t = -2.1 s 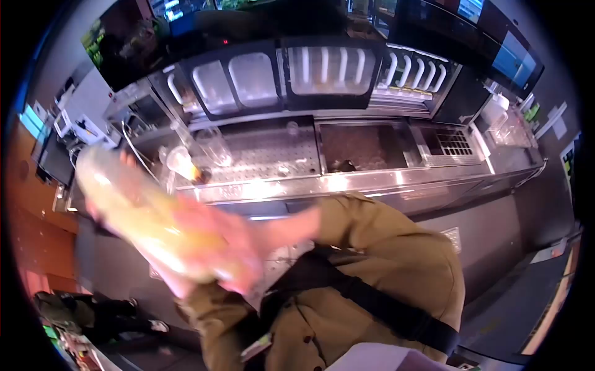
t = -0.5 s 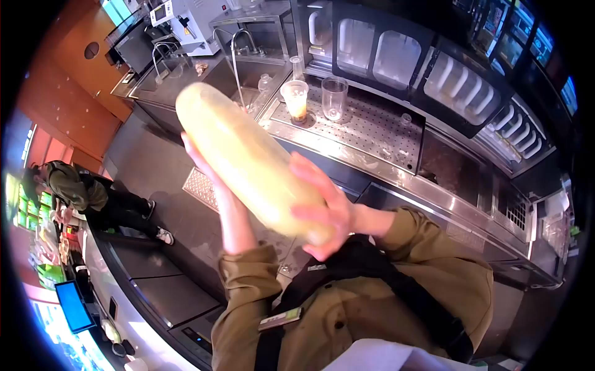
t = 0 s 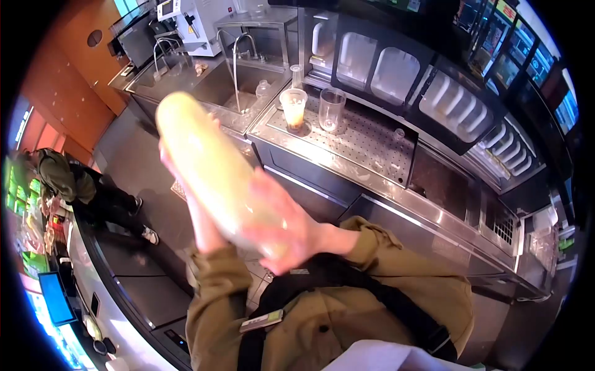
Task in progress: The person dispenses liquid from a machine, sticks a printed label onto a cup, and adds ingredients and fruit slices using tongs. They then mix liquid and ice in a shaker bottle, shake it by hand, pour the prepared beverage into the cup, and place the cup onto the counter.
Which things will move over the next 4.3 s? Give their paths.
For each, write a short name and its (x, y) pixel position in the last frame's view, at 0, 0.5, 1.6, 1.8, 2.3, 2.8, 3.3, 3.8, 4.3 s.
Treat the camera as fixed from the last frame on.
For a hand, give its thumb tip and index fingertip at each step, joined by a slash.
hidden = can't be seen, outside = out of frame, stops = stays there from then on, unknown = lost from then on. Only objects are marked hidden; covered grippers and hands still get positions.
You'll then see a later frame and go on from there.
clear plastic shaker bottle: (217, 174) (260, 145) (265, 106) (258, 99) (257, 85) (258, 78) stops
left hand: (168, 123)/(193, 107) (222, 144)/(227, 137) (273, 113)/(270, 83) (267, 108)/(273, 80) (263, 95)/(280, 72) (263, 91)/(283, 71) (264, 90)/(287, 70) (261, 87)/(287, 70) (259, 89)/(285, 71)
right hand: (263, 253)/(246, 208) (276, 149)/(269, 126) (355, 143)/(350, 128) (339, 138)/(339, 124) (299, 132)/(313, 115) (295, 130)/(306, 116) (299, 134)/(305, 124) (303, 132)/(312, 115) (303, 133)/(309, 117)

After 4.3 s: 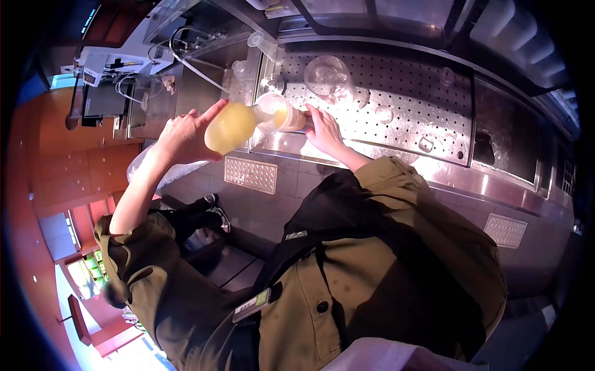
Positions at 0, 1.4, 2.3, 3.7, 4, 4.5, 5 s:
clear plastic shaker bottle: (197, 143) (196, 140) (196, 137) (187, 136) (182, 138) (183, 148) (200, 161)
clear plastic drink cup: (281, 113) (281, 114) (282, 113) (273, 114) (273, 114) (271, 113) (268, 113)
left hand: (211, 157)/(226, 98) (215, 154)/(234, 95) (216, 153)/(234, 94) (209, 153)/(227, 91) (205, 154)/(222, 90) (203, 161)/(212, 99) (219, 175)/(207, 122)
right hand: (311, 129)/(308, 105) (309, 127)/(309, 107) (309, 128)/(310, 106) (276, 139)/(290, 88) (272, 137)/(285, 91) (275, 133)/(282, 93) (271, 134)/(279, 91)

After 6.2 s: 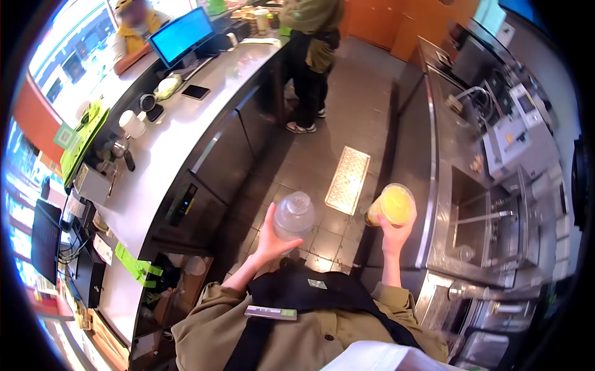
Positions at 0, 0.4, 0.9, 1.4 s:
clear plastic shaker bottle: (294, 221) (207, 178) (180, 220) hidden
clear plastic drink cup: (391, 207) (293, 93) (240, 52) (226, 49)
left hand: (300, 242)/(271, 203) (224, 185)/(184, 181) (171, 213)/(164, 241) (183, 172)/(175, 192)
right hand: (379, 215)/(408, 199) (287, 99)/(303, 81) (236, 58)/(243, 46) (223, 53)/(230, 44)

